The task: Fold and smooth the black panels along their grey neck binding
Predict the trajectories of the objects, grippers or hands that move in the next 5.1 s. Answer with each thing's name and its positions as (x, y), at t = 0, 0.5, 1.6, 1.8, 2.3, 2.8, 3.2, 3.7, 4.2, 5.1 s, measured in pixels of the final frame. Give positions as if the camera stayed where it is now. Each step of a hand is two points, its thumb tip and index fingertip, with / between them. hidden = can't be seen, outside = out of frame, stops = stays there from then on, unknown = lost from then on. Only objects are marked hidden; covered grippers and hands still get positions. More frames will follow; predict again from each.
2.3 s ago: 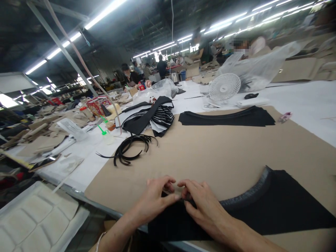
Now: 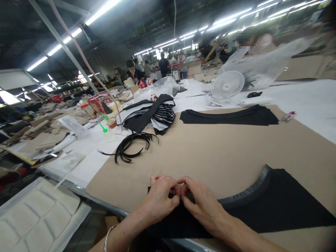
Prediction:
black panel with grey neck binding: (235, 216) (235, 216) (230, 211) (230, 210) (230, 209) (228, 207) (229, 208) (230, 210) (227, 211) (229, 215)
left hand: (175, 197)/(179, 199) (174, 192)/(178, 194) (170, 191)/(177, 190) (168, 190)/(177, 190) (170, 188)/(177, 190) (169, 193)/(177, 189) (165, 200)/(178, 188) (167, 196)/(174, 190) (182, 200)/(192, 199) (184, 211)/(201, 199)
right hand: (184, 196)/(177, 192) (187, 195)/(180, 187) (182, 195)/(178, 193) (184, 195)/(178, 193) (185, 192)/(178, 193) (188, 195)/(178, 194) (188, 201)/(179, 197) (192, 197)/(185, 185) (199, 201)/(198, 199) (221, 201)/(218, 209)

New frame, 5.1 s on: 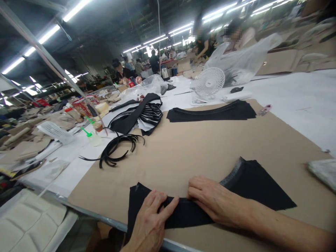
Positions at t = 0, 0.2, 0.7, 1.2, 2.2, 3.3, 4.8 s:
black panel with grey neck binding: (202, 211) (203, 211) (204, 212) (202, 212) (203, 225) (210, 227) (217, 231)
left hand: (162, 212)/(178, 198) (161, 209)/(179, 199) (178, 203)/(191, 197) (174, 214)/(184, 196) (186, 210)/(204, 207) (193, 224)/(206, 212) (204, 226)/(224, 214)
right hand: (196, 198)/(193, 206) (198, 202)/(193, 204) (198, 204)/(195, 204) (198, 206)/(198, 205) (204, 215)/(204, 212) (221, 215)/(223, 221) (252, 219)/(252, 226)

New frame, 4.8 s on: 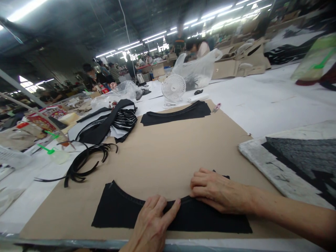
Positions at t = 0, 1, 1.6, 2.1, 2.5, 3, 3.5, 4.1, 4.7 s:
left hand: (164, 214)/(180, 199) (187, 205)/(193, 194) (189, 211)/(198, 194) (194, 204)/(204, 192) (195, 204)/(208, 189) (197, 203)/(210, 187) (203, 199)/(216, 184) (209, 199)/(215, 186) (212, 197)/(221, 184)
right hand: (198, 197)/(198, 203) (204, 202)/(196, 192) (211, 195)/(213, 198) (215, 194)/(214, 189) (218, 190)/(218, 189) (220, 188)/(220, 188) (228, 183)/(225, 186) (230, 185)/(219, 186) (242, 183)/(220, 179)

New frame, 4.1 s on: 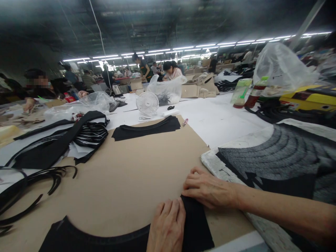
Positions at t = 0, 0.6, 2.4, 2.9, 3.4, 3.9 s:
black panel with grey neck binding: (134, 244) (135, 242) outside (93, 247) (133, 170) (144, 130)
left hand: (177, 215)/(182, 199) (179, 213)/(186, 197) outside/(114, 231) (88, 240)/(96, 221) (103, 176)/(112, 169) (134, 126)/(135, 121)
right hand: (193, 197)/(184, 199) (201, 193)/(185, 192) unknown

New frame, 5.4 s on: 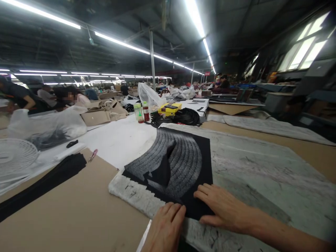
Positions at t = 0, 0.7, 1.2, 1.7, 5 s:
black panel with grey neck binding: (205, 172) (206, 166) (209, 149) (218, 107) hidden
left hand: (174, 224)/(186, 207) (175, 218)/(183, 201) unknown
right hand: (204, 219)/(198, 203) (205, 179)/(206, 182) unknown

